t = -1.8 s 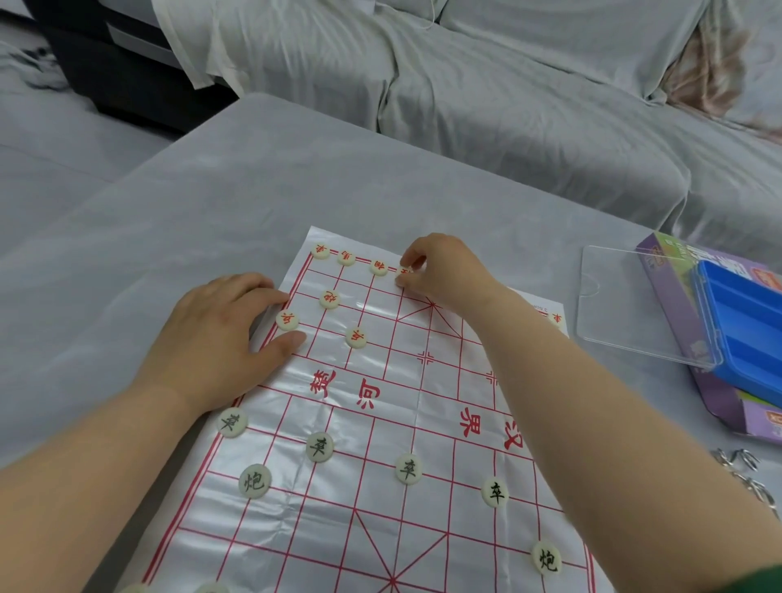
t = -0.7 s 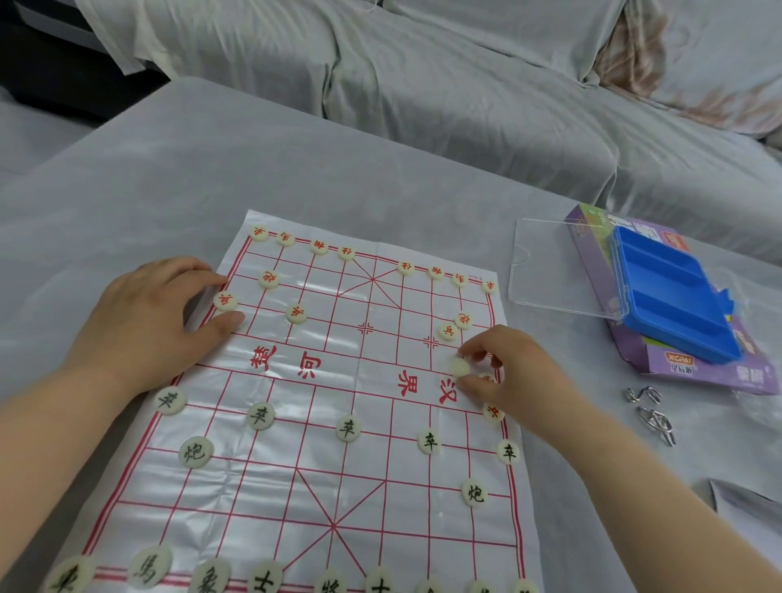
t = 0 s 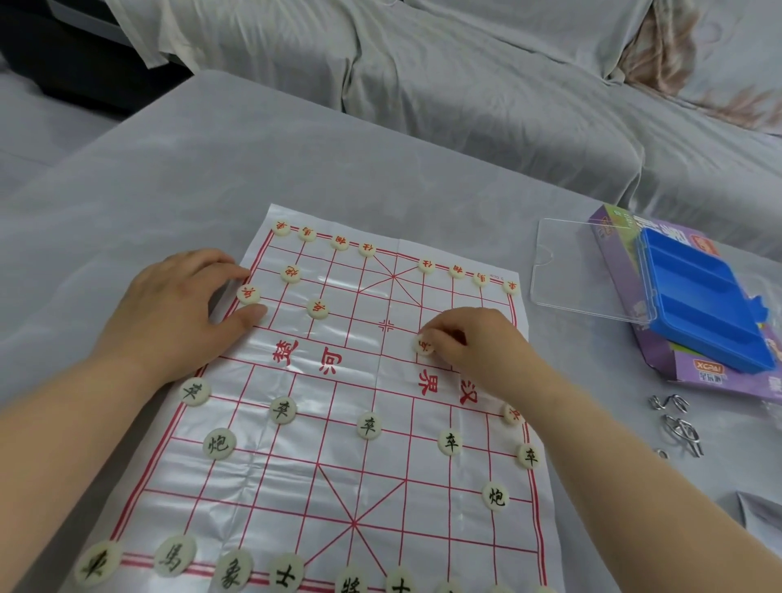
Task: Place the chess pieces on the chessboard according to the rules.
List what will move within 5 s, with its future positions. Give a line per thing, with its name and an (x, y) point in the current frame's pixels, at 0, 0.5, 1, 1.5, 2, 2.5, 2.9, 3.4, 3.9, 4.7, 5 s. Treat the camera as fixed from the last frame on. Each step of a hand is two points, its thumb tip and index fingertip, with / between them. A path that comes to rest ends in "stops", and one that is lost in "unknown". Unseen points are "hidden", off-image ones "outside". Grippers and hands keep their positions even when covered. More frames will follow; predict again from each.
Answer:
red soldier chess piece: (424, 346) (419, 350) (390, 325) stops
red soldier chess piece: (469, 331) (469, 331) (469, 331) (469, 331) (469, 331) (470, 331) (454, 343) stops
right hand: (420, 323)/(409, 324) (409, 346)/(414, 322) (387, 322)/(378, 300) (380, 320)/(370, 301) (480, 338)/(469, 317) (468, 334)/(463, 306) (443, 339)/(445, 321) (443, 342)/(436, 323) (436, 339)/(447, 312) (516, 330)/(508, 314) (483, 316)/(481, 291)

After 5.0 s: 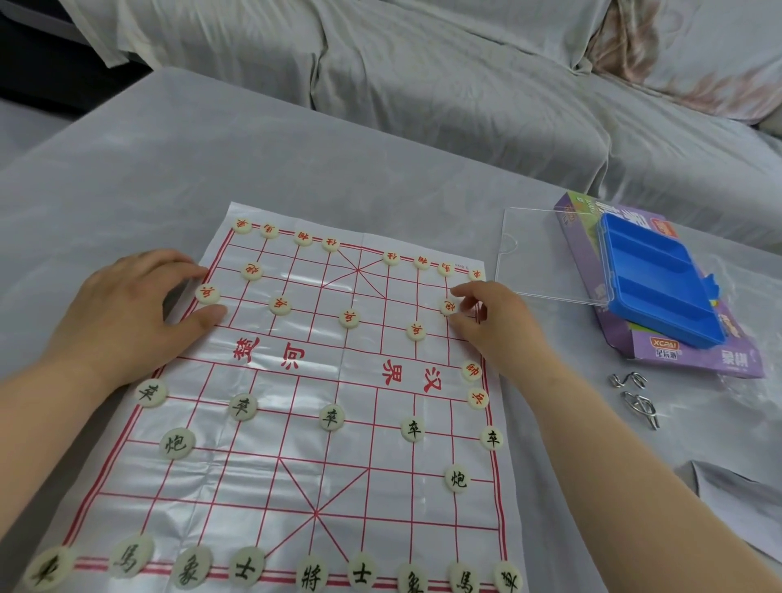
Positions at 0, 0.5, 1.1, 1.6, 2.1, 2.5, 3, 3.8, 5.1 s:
red general chess piece: (472, 370) (472, 370) (472, 369) (468, 363) (471, 360) (469, 362) (370, 241) (362, 251) (362, 251)
red soldier chess piece: (478, 397) (478, 397) (478, 397) (478, 397) (478, 397) (478, 397) (478, 397) (478, 397) (481, 341)
left hand: (224, 306)/(203, 268) (226, 307)/(201, 268) (224, 306)/(202, 270) (226, 305)/(202, 271) (225, 306)/(201, 272) (225, 308)/(204, 269) (227, 303)/(204, 265) (234, 314)/(194, 231) (431, 379)/(425, 365)
right hand: (447, 305)/(446, 281) (442, 303)/(440, 288) (464, 362)/(462, 346) (455, 357)/(457, 342) (457, 360)/(446, 339) (456, 364)/(444, 344) (359, 237)/(360, 225) (424, 279)/(418, 262) (468, 339)/(472, 314)

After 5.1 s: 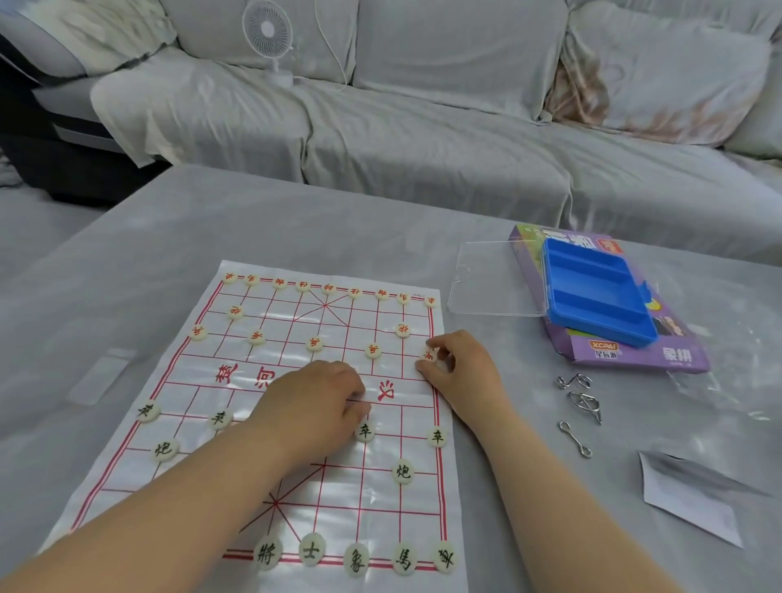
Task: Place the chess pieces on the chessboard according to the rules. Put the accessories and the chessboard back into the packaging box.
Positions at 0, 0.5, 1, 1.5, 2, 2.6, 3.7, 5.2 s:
blue plastic case with clear lid: (598, 292) (598, 292) (598, 292) (598, 292) (598, 292) (598, 292) (598, 292) (567, 389)
left hand: (375, 385)/(375, 377) (379, 396)/(385, 363) (379, 390)/(381, 362) (357, 364)/(371, 332) (324, 495)/(335, 508) (324, 485)/(338, 450) (554, 328)/(532, 335) (488, 370)/(475, 331)
right hand: (416, 353)/(423, 332) (416, 351)/(428, 341) (421, 350)/(428, 338) (421, 347)/(433, 329) (451, 369)/(450, 365) (478, 463)/(467, 459) (642, 472)/(623, 473) (632, 487)/(627, 479)

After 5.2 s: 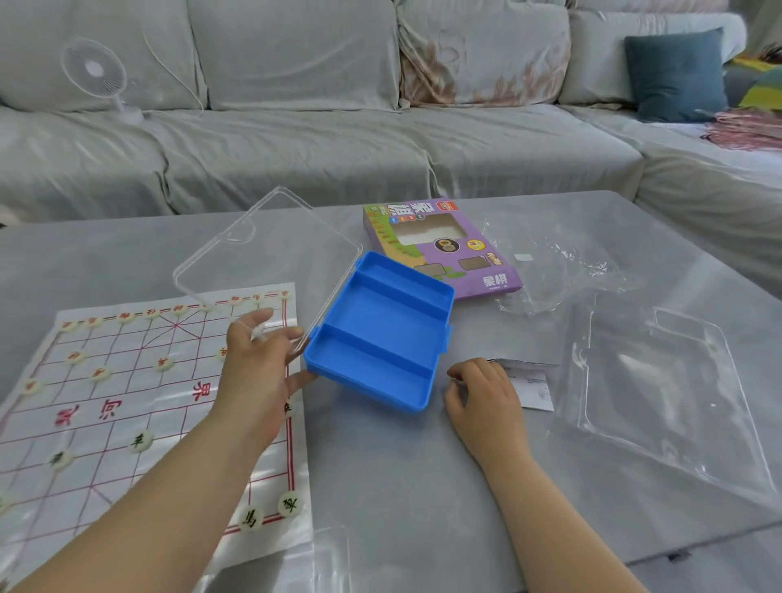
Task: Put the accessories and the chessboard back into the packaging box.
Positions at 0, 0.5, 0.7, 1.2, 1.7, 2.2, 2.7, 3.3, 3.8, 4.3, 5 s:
blue plastic case with clear lid: (381, 330) (339, 403) (307, 403) (320, 396) (380, 405) (415, 421) (429, 410) (419, 416) (411, 416) stops
bunch of metal puzzle rings: (417, 335) (417, 335) (417, 335) (417, 357) (472, 398) (435, 406) (406, 461) (413, 468) (401, 465) stops
metal pin with looped ends: (416, 374) (416, 374) (416, 374) (416, 374) (416, 374) (416, 374) (416, 374) (416, 374) (488, 423) (434, 431) (430, 483)
folded white instruction paper: (528, 384) (528, 384) (528, 384) (528, 384) (528, 384) (528, 384) (528, 384) (528, 384) (528, 384) (528, 384) (500, 374)
left hand: (294, 332)/(274, 302) (229, 405)/(207, 366) (194, 405)/(169, 369) (217, 398)/(194, 363) (301, 411)/(275, 378) (335, 445)/(337, 437) (330, 449)/(331, 429) (323, 436)/(319, 423) (302, 427)/(302, 407) (308, 420)/(302, 395) (295, 404)/(299, 376)
right hand: (455, 394)/(451, 389) (429, 394)/(428, 360) (397, 383)/(401, 323) (420, 359)/(402, 341) (477, 393)/(465, 393) (425, 406)/(407, 418) (415, 440)/(391, 440) (510, 410)/(487, 385) (505, 428)/(491, 410) (439, 444)/(421, 443) (496, 385)/(502, 378)

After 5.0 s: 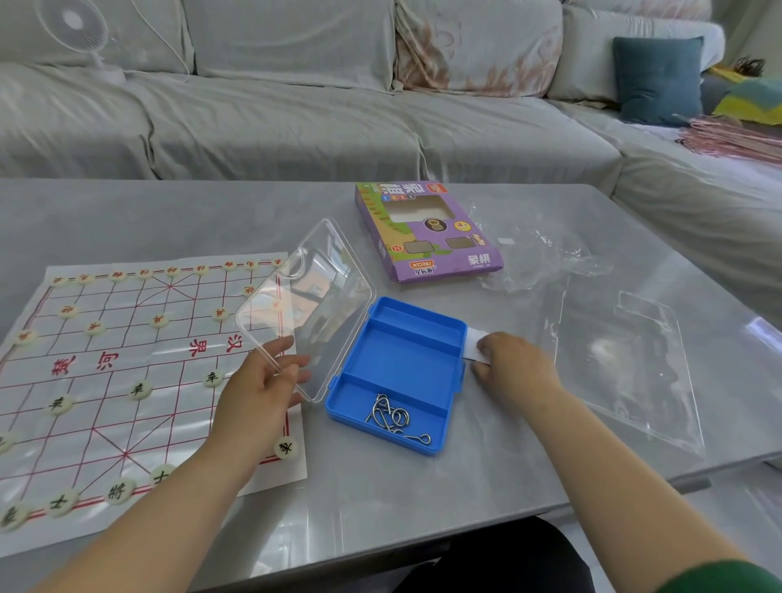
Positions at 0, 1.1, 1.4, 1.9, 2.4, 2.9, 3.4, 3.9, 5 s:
blue plastic case with clear lid: (400, 373) (390, 373) (390, 375) (410, 373) (415, 372) (414, 371) (415, 370) (411, 370) (406, 362)
bunch of metal puzzle rings: (387, 415) (382, 415) (384, 416) (399, 414) (404, 417) (399, 414) (398, 412) (400, 417) (401, 429)
metal pin with looped ends: (412, 437) (406, 437) (410, 438) (424, 439) (426, 438) (427, 437) (427, 436) (429, 433) (434, 451)
folded white instruction paper: (479, 345) (457, 318) (398, 357) (418, 370) (422, 369) (424, 367) (422, 366) stops
left hand: (293, 357)/(297, 332) (293, 356)/(300, 323) (306, 361)/(317, 329) (395, 419)/(398, 411) (416, 417)/(404, 422) (419, 414)/(417, 353) (418, 413)/(418, 354) (404, 391)/(379, 348) (382, 353)/(360, 311)
right hand: (475, 351)/(481, 347) (454, 295)/(442, 286) (388, 339)/(385, 312) (485, 352)/(471, 337) (463, 373)/(467, 358) (451, 379)/(462, 355) (441, 364)/(449, 343) (463, 354)/(455, 354) (448, 359)/(440, 360)

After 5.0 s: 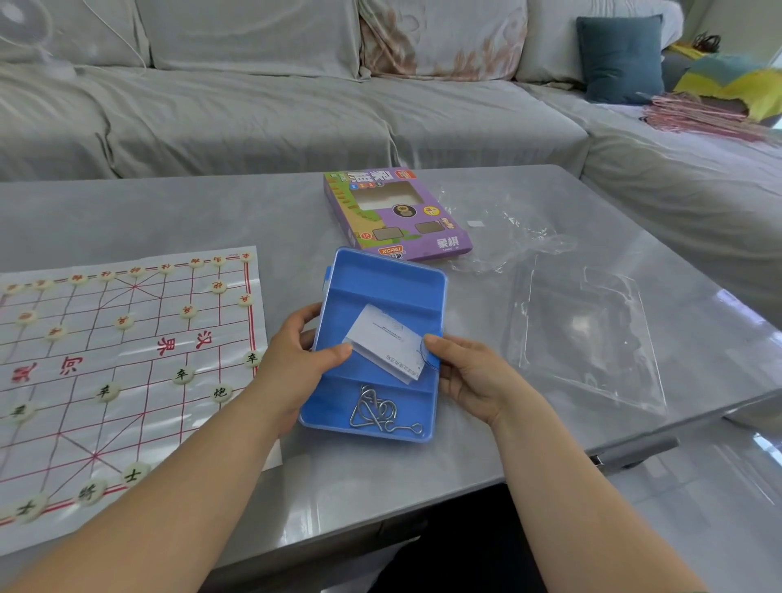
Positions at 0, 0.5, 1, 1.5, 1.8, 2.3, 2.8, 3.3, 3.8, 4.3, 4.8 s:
blue plastic case with clear lid: (375, 345) (474, 315) (607, 328) (577, 333) (556, 347) (526, 360) (524, 360) (524, 363) (497, 387) (454, 372) (453, 376)
bunch of metal puzzle rings: (373, 410) (469, 370) (600, 370) (535, 364) (519, 381) (491, 399) (489, 400) (491, 401) (439, 392) (392, 351) (390, 351)
metal pin with looped ends: (404, 428) (500, 391) (636, 389) hidden hidden hidden hidden hidden (461, 427) (388, 386) (385, 387)
folded white instruction paper: (386, 342) (480, 313) (614, 326) (579, 331) (558, 342) (509, 342) (508, 356) (506, 370) (505, 384) (454, 375) (454, 377)
clear plastic packaging tray: (585, 330) (585, 330) (601, 334) (582, 330) (564, 342) (534, 359) (532, 358) (531, 361) (503, 396) (467, 383) (461, 387)
left hand: (350, 338)/(327, 299) (387, 322)/(377, 300) (524, 345)/(504, 319) (524, 344)/(507, 324) (503, 363)/(501, 346) (477, 376)/(452, 332) (475, 377)/(452, 333) (483, 375)/(453, 332) (429, 351)/(431, 324) (408, 277)/(402, 259) (386, 261)/(387, 228)
right hand: (416, 339)/(408, 340) (514, 311)/(500, 307) (657, 318)/(644, 313) (623, 324)/(628, 318) (598, 341)/(609, 320) (484, 326)/(496, 287) (480, 331)/(489, 294) (478, 332)/(486, 298) (556, 322)/(569, 304) (552, 332)/(556, 356) (517, 320)/(533, 333)

